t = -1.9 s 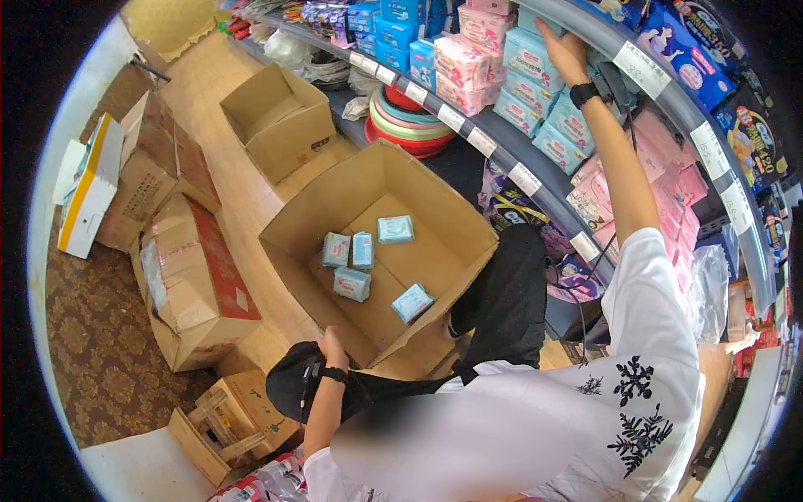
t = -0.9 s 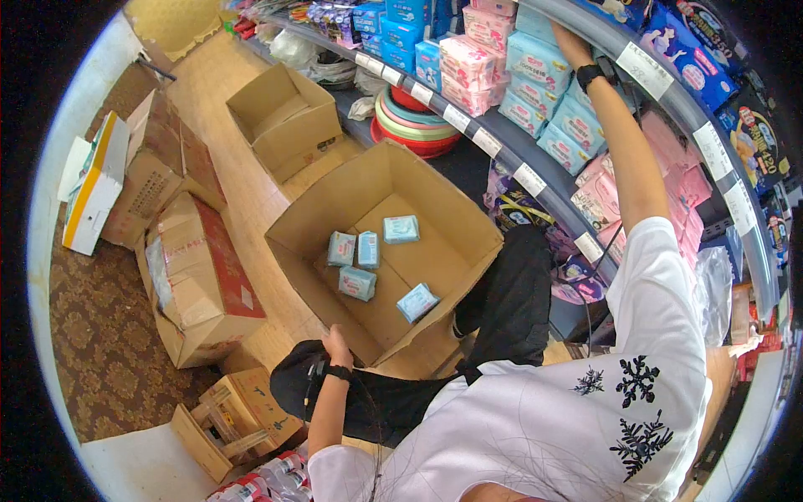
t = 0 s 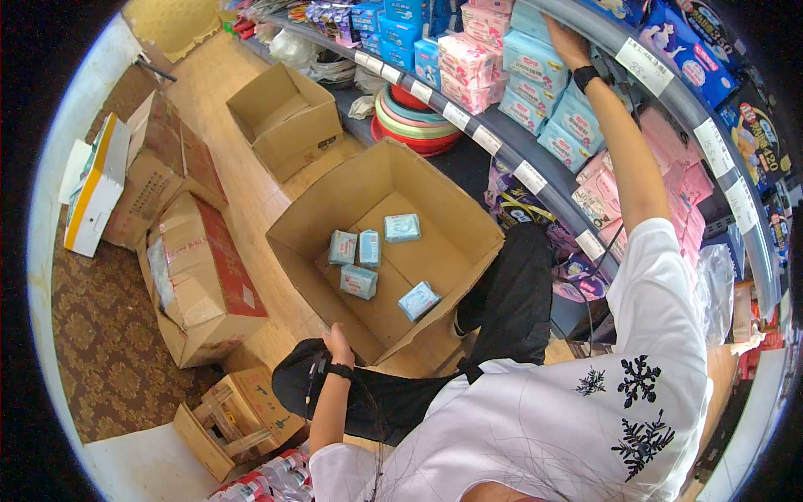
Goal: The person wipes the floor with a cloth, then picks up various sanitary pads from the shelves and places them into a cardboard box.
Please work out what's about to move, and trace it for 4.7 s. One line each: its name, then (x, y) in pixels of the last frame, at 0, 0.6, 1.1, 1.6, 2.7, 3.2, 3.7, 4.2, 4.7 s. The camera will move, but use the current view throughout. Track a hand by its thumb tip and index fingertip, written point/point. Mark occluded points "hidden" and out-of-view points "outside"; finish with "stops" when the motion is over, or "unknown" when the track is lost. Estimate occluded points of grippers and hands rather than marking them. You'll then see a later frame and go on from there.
light blue pad pack: (533, 56) (533, 59) (529, 60) (470, 108) (394, 222) stops
light blue pad pack: (529, 89) (530, 90) (528, 90) (470, 167) (388, 282) stops
pink and white pad pack: (467, 55) (467, 55) (467, 55) (467, 55) (459, 51) (423, 164) (414, 288) stops
pink and white pad pack: (468, 88) (468, 88) (468, 88) (468, 88) (468, 88) (452, 76) (455, 80) (385, 230) (385, 230)
right hand: (544, 13)/(557, 5) (542, 13)/(557, 4) (538, 13)/(557, 11) (526, 55)/(532, 59) (449, 60)/(474, 33) (436, 89)/(441, 67) (454, 92)/(470, 68) (492, 11)/(521, 1) (486, 4)/outside

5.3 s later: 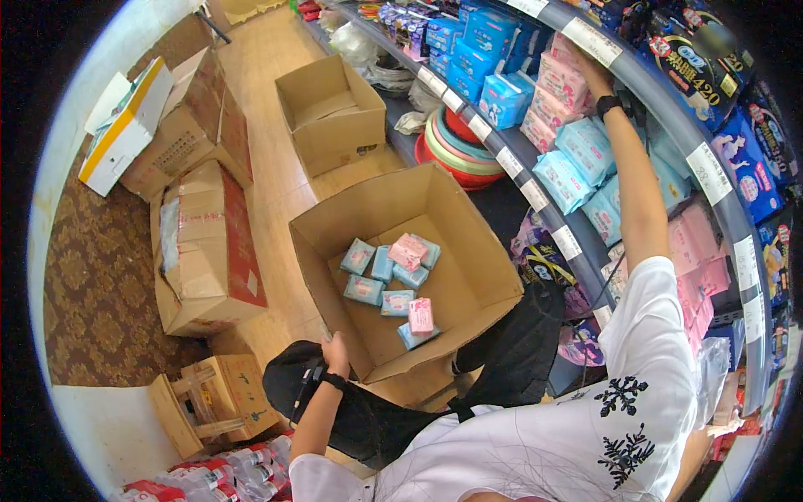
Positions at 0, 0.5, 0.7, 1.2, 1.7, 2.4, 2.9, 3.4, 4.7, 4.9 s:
large open cardboard box: (405, 270) (406, 271) (405, 271) (404, 274) (405, 275) (406, 276) (406, 293) stops
pink and white pad pack: (562, 79) (556, 77) (493, 127) (367, 304) stops
pink and white pad pack: (550, 107) (549, 107) (538, 91) (432, 236) stops
pink and white pad pack: (540, 131) (540, 131) (533, 132) (518, 135) (439, 219) (432, 259) stops
pale pink cartoon pad packs: hidden hidden hidden hidden hidden (669, 259) (659, 250) (656, 255) (440, 306) (440, 306)
left hand: (339, 333)/(333, 330) (338, 332)/(335, 332) (337, 332)/(334, 332) (338, 333)/(333, 331) (339, 335)/(334, 334) (340, 349)/(336, 346) (359, 381)/(352, 366) stops
right hand: (566, 44)/(581, 31) (582, 50)/(586, 41) (568, 70)/(566, 72) (518, 114)/(530, 108) (521, 120)/(523, 125) (686, 251)/(710, 242) (705, 235)/(707, 224) (710, 247)/(707, 235) (588, 312)/(606, 296) (682, 326)/(703, 322)

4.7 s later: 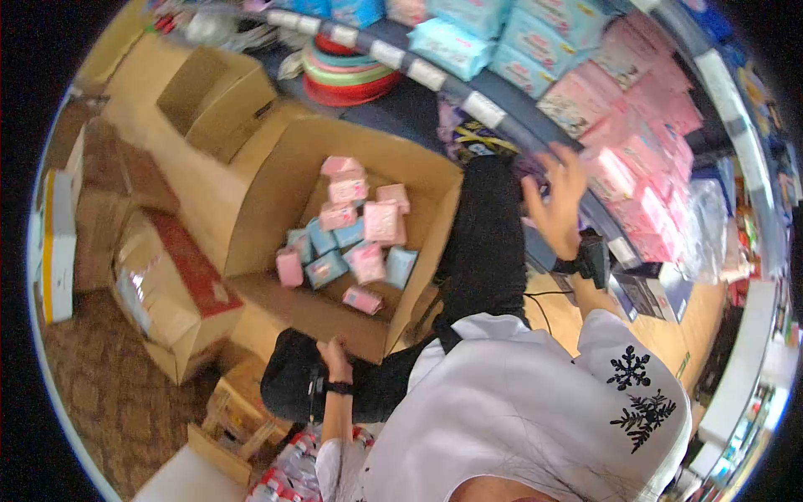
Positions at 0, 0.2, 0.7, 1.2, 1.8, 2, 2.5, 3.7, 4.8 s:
bright pink pad packs: hidden (634, 199) (646, 207) (638, 203) (573, 175) (449, 200) (293, 233) stops
pink pad pack: hidden hidden hidden (642, 146) (642, 146) (642, 146) (511, 196) (337, 300) (337, 300)
bunch of pink pad packs: hidden hidden hidden hidden (662, 192) (662, 192) (662, 192) (653, 192) (649, 209)
right hand: (533, 182)/(548, 157) (660, 174)/(686, 166) (647, 223)/(675, 204) (634, 228)/(663, 201) (596, 215)/(618, 183) (503, 245)/(516, 199) (523, 185)/(550, 159) (650, 189)/(671, 159) (681, 207)/(665, 190)

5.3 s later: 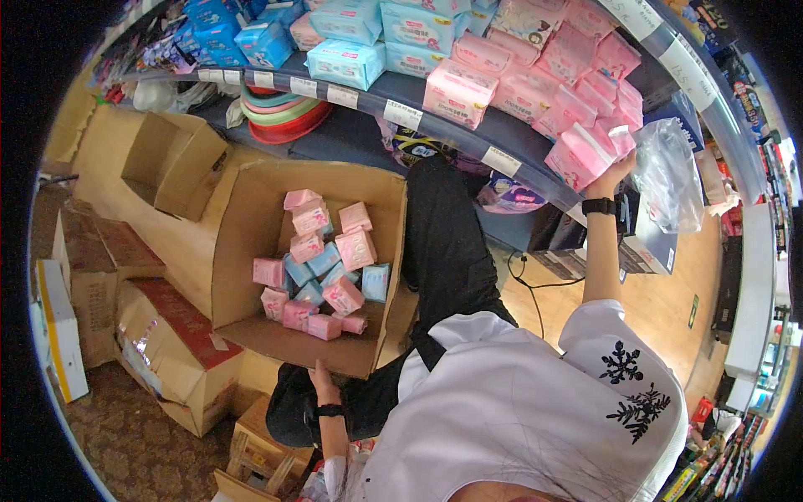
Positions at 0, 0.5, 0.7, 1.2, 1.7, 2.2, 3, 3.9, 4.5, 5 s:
grey cloth: hidden (316, 392) (280, 397) (237, 451) (247, 487) stops
bunch of pink pad packs: (587, 153) (582, 147) hidden hidden hidden (584, 146) (589, 144) (549, 152) (308, 229) (308, 229)
left hand: (320, 358)/(316, 352) (302, 388)/(300, 377) (273, 408)/(266, 394) (231, 465)/(226, 459) (243, 501)/(242, 492) (311, 318)/(312, 294) (578, 206)/(546, 136) (542, 222)/(496, 141) (314, 278)/(279, 268) (371, 210)/(339, 189)

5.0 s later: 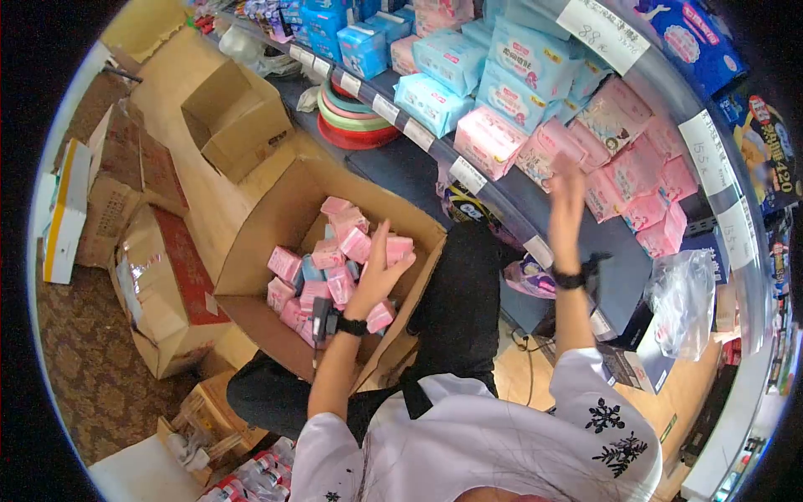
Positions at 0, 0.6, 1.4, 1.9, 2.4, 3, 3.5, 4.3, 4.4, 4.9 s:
large open cardboard box: (329, 270) (329, 270) (329, 270) (329, 270) (329, 270) (329, 270) (320, 266) (287, 217) (286, 211) (283, 203)
light blue pad packs: (527, 73) (529, 77) (395, 228) (319, 255) stops
light blue pad pack: hidden hidden (484, 109) (479, 122) (337, 221) stops
pale pink cartoon pad pack: (489, 141) (489, 141) (489, 141) (486, 141) (484, 141) (359, 237) stops
left hand: (409, 256)/(386, 223) (406, 46)/(426, 66) (329, 152)/(354, 154) (343, 170)/(367, 166) (327, 198)/(341, 199) (291, 199)/(297, 197) (369, 342)/(374, 329) (290, 303)/(298, 292) (290, 293)/(293, 284) (286, 50)/(292, 54)
right hand: (552, 181)/(565, 160) (575, 51)/(582, 32) (424, 189)/(423, 171) (509, 113)/(504, 100) (477, 124)/(492, 109) (377, 30)/(375, 36) outside outside outside outside

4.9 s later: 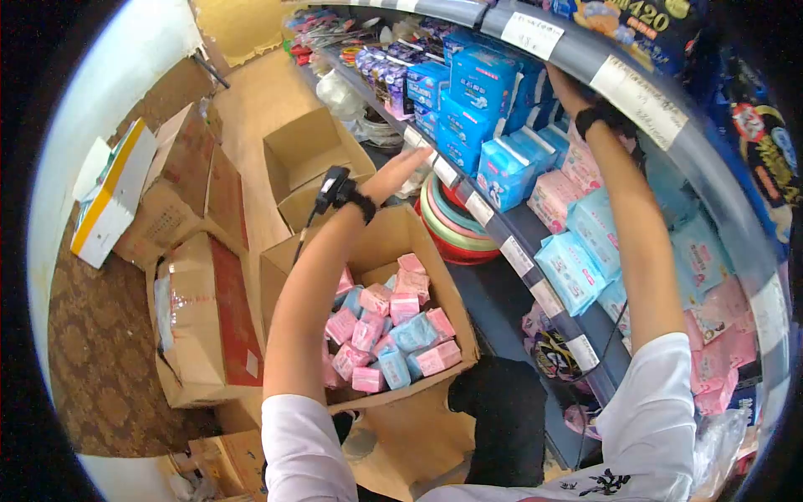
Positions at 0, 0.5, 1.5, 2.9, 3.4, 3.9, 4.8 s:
large open cardboard box: (370, 307) (370, 307) (370, 307) (370, 307) (370, 307) (370, 307) (364, 328)
bunch of bright blue pad packs: (483, 88) (456, 91) (384, 332) stops
bright blue pad pack: hidden (510, 95) (482, 100) (426, 289) stops
bright blue pad pack: (462, 144) (462, 144) (460, 140) (370, 255) (370, 255) (370, 255) hidden
blue and white pad pack: (427, 84) (427, 84) (427, 84) (429, 85) (404, 205) (325, 308) (325, 308)
blue and white pad pack: (428, 118) (428, 118) (428, 118) (428, 118) (428, 118) (429, 118) (395, 303)
left hand: (428, 152)/(425, 150) (405, 87)/(425, 99) (404, 174)/(412, 179) (364, 218)/(372, 218) (354, 152)/(379, 159) (359, 249)/(367, 250) (361, 413)/(354, 414)
right hand: (587, 54)/(566, 42) (509, 66)/(506, 62) (482, 85)/(500, 87) (420, 91)/(445, 64) (404, 117)/(416, 106) (419, 125)/(425, 98) (416, 416)/(411, 398)

